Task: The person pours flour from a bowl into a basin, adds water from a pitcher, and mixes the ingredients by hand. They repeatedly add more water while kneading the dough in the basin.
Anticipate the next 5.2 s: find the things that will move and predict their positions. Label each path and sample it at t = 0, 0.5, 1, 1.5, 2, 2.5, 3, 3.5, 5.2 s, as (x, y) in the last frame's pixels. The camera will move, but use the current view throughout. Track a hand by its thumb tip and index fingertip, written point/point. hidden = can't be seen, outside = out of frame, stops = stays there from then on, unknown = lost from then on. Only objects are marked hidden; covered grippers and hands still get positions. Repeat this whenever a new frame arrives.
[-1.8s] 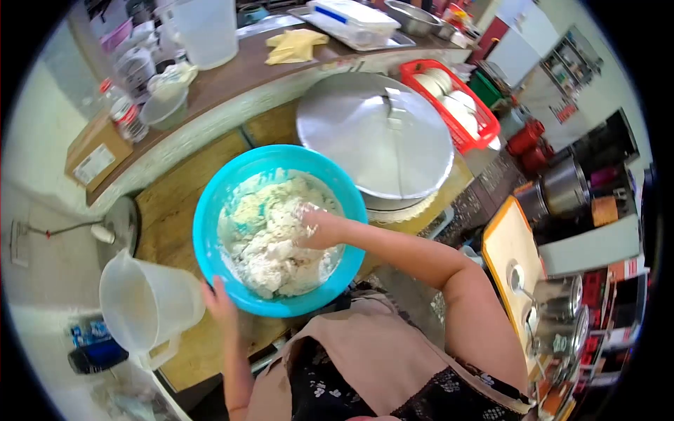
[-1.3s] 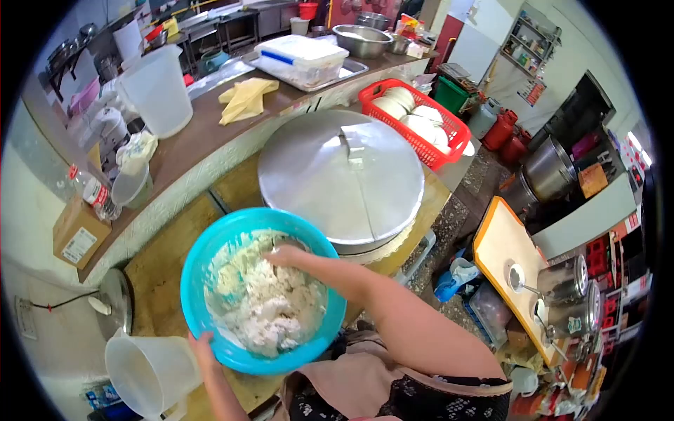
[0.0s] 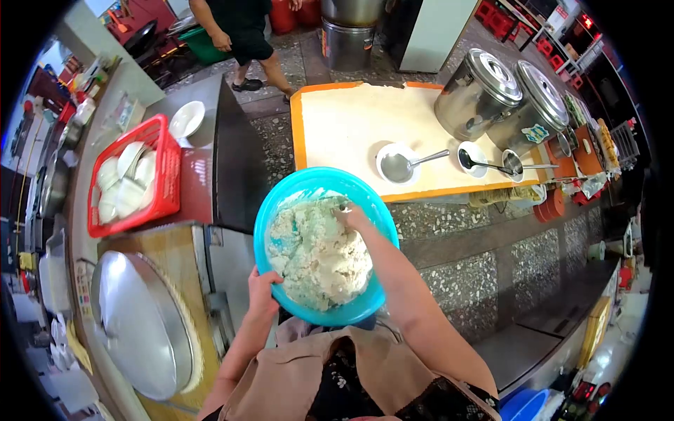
turquoise plastic basin: (326, 246) (317, 154) (330, 141) (332, 141) (330, 136) (331, 137) (333, 139) (334, 145) (340, 135)
white flour dough: (320, 253) (317, 159) (331, 146) (329, 139) (332, 151) (331, 149) (332, 154) (333, 152) (340, 153)
left hand: (279, 275)/(275, 260) (271, 167)/(270, 162) (287, 128)/(283, 127) (287, 128)/(286, 128) (293, 118)/(291, 115) (285, 134)/(280, 131) (287, 133)/(283, 131) (293, 160)/(285, 157) (294, 130)/(289, 128)
right hand: (333, 208)/(344, 200) (327, 147)/(338, 149) (352, 122)/(350, 126) (328, 140)/(342, 137) (334, 159)/(337, 156) (329, 118)/(342, 120) (331, 165)/(334, 165) (332, 158)/(332, 154) (385, 138)/(362, 134)

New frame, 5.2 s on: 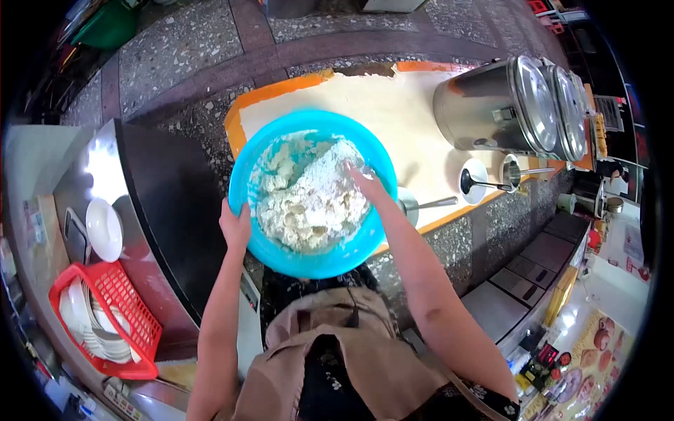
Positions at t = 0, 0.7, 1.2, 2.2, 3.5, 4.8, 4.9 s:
turquoise plastic basin: (313, 194) (311, 194) (308, 194) (308, 194) (324, 206) (322, 200) (320, 195)
left hand: (246, 201)/(237, 195) (246, 202)/(239, 193) (242, 196)/(237, 192) (258, 132)/(259, 126) (246, 189)/(250, 185) (246, 206)/(251, 205) (243, 196)/(250, 200)
right hand: (369, 164)/(339, 165) (289, 214)/(295, 212) (303, 160)/(309, 152) (283, 205)/(286, 186) (319, 186)/(324, 173) (329, 148)/(332, 145) (322, 135)/(316, 140)

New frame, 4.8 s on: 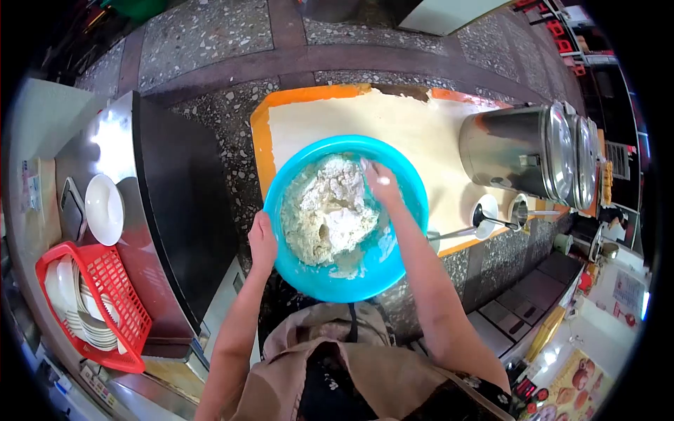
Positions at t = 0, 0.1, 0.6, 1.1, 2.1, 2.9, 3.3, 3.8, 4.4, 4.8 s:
turquoise plastic basin: (345, 219) (345, 214) (349, 220) (344, 219) (340, 222) (339, 225) (337, 226) (336, 220) (331, 223) (332, 215)
white flour dough: (331, 212) (328, 207) (327, 211) (328, 211) (320, 210) (321, 216) (320, 216) (312, 218) (312, 215) (308, 207)
left hand: (265, 213)/(270, 212) (264, 202)/(269, 207) (278, 178)/(278, 180) (264, 207)/(266, 200) (275, 175)/(271, 166) (280, 175)/(278, 163) (260, 199)/(261, 189) (261, 193)/(258, 186) (262, 175)/(262, 166) (255, 201)/(250, 192)
right hand: (358, 166)/(360, 162) (351, 150)/(343, 154) (317, 237)/(326, 222) (341, 203)/(356, 186) (329, 225)/(334, 218) (316, 235)/(323, 220) (338, 211)/(343, 202) (309, 223)/(318, 186) (308, 229)/(315, 207) (315, 156)/(314, 158)

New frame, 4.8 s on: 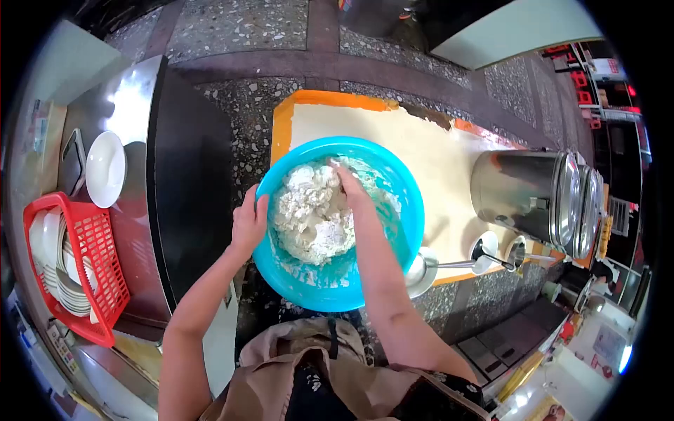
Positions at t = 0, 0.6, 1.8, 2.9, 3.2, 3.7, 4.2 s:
turquoise plastic basin: (338, 224) (336, 224) (350, 220) stops
white flour dough: (315, 212) (322, 215) (332, 220) (334, 224) (337, 215) (344, 204) hidden
left hand: (265, 194)/(261, 183) (280, 167)/(280, 158) (284, 184)/(279, 173) (289, 266)/(292, 250) (301, 257)/(301, 235) (233, 398)/(221, 395) outside
right hand: (333, 161)/(330, 164) (314, 230)/(318, 226) (323, 236)/(325, 234) (333, 222)/(331, 245) (322, 217)/(326, 219) (323, 213)/(317, 204) outside/(174, 420)

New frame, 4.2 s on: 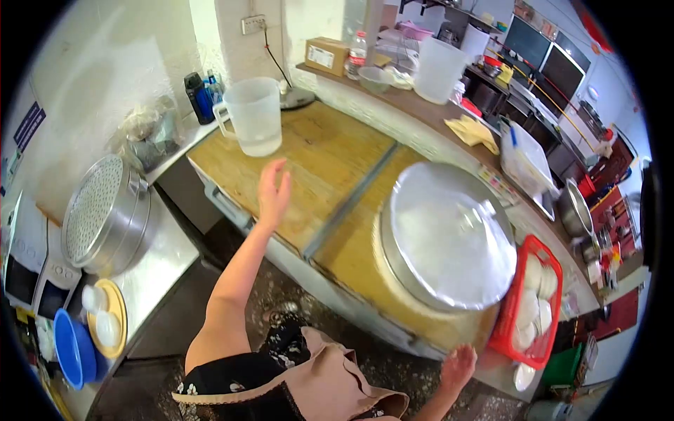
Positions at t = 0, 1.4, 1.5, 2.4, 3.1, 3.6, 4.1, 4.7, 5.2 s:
translucent plastic water pitcher: (254, 117) (418, 369) (431, 398) outside outside outside outside stops
left hand: (288, 173)/(284, 161) (419, 362)/(418, 345) (438, 398)/(440, 385) outside outside outside outside outside outside
right hand: (471, 351)/(468, 345) (438, 414)/(438, 402) outside outside outside outside outside outside outside

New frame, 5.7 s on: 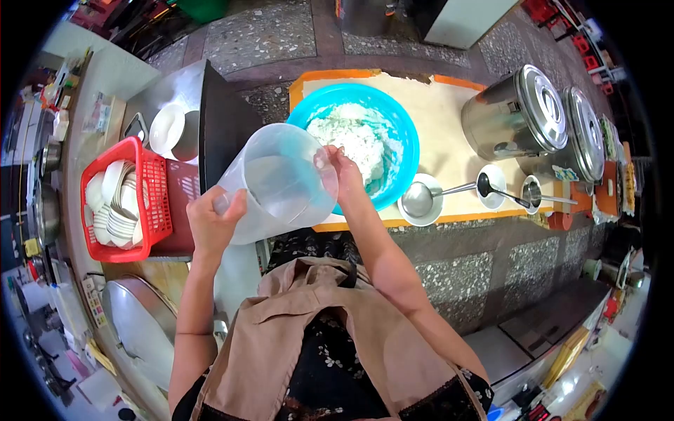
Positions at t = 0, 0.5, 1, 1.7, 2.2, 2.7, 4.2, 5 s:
turquoise plastic basin: (354, 147) (354, 147) (354, 147) (354, 147) (354, 147) (351, 149) (361, 163) (362, 159)
translucent plastic water pitcher: (278, 184) (182, 326) outside outside hidden hidden hidden hidden
left hand: (241, 191)/(229, 199) (172, 366)/(188, 371) outside outside (168, 365)/(157, 370) (299, 163)/(294, 146) (316, 115)/(312, 105) (311, 121)/(309, 118)
right hand: (340, 145)/(333, 148) (328, 131)/(329, 131) (187, 219)/(183, 228) (143, 365)/(145, 371) (269, 250)/(261, 260) (388, 169)/(379, 172) (374, 139)/(383, 135) (322, 164)/(342, 150)

